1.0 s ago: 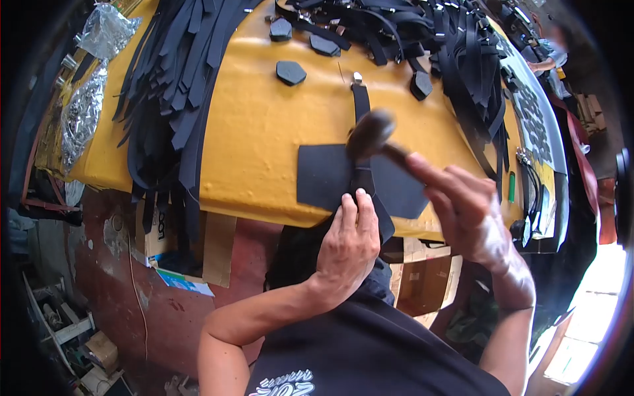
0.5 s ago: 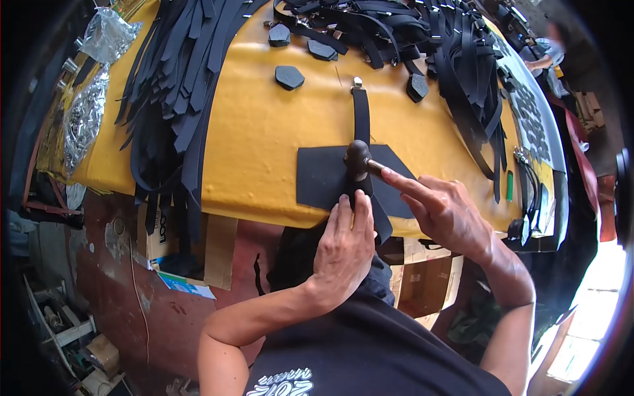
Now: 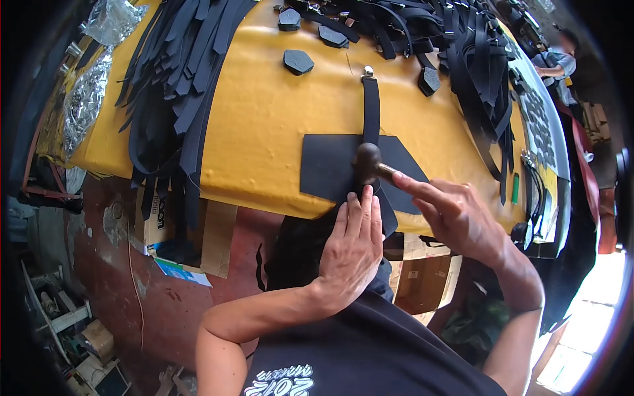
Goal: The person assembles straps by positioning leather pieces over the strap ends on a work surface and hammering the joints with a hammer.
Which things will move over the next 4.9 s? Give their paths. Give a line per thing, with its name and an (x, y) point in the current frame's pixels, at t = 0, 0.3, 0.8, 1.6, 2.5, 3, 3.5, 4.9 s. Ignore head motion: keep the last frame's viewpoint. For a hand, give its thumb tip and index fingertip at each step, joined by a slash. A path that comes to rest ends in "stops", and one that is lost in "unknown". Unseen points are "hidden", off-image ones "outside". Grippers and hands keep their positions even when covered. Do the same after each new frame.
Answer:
ball-peen hammer: (383, 170) (405, 145) (397, 162) (415, 195) (402, 187) (390, 198) (393, 208) (419, 181)
left hand: (371, 236)/(370, 196) (367, 235)/(368, 198) (371, 232)/(370, 197) (361, 210)/(384, 129) (361, 218)/(367, 112) (360, 221)/(363, 110) stops
right hand: (423, 201)/(398, 168) (431, 188)/(409, 154) (424, 194)/(411, 162) (431, 227)/(432, 193) (419, 227)/(403, 191) (417, 233)/(405, 202) (411, 238)/(403, 213) (418, 214)/(430, 182)

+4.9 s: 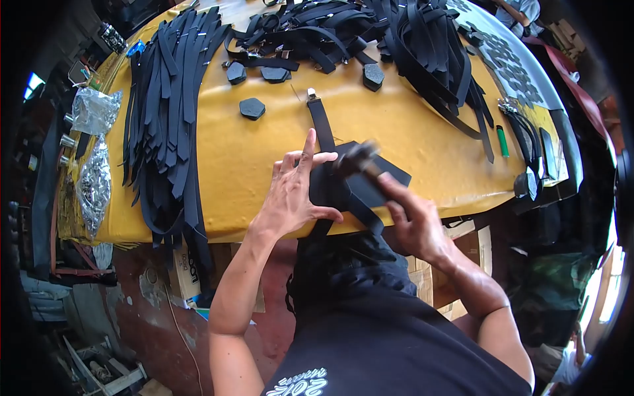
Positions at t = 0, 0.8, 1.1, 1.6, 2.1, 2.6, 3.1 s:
ball-peen hammer: (374, 173) (369, 199) (361, 201) (380, 194) (440, 144) (436, 155) (468, 175)
black suspender strap with leather patch and metal clip: (331, 185) (327, 186) (324, 186) (326, 185) (336, 188) (325, 189) (401, 247)
left hand: (343, 227)/(307, 129) (344, 228)/(310, 130) (342, 228)/(310, 130) (342, 226)/(313, 128) (347, 215)/(335, 176) (331, 198)/(313, 175) (390, 246)/(375, 213)
right hand: (390, 203)/(387, 171) (399, 225)/(380, 199) (395, 228)/(371, 203) (395, 225)/(378, 199) (441, 167)/(443, 141) (418, 168)/(430, 157) (425, 265)/(423, 244)

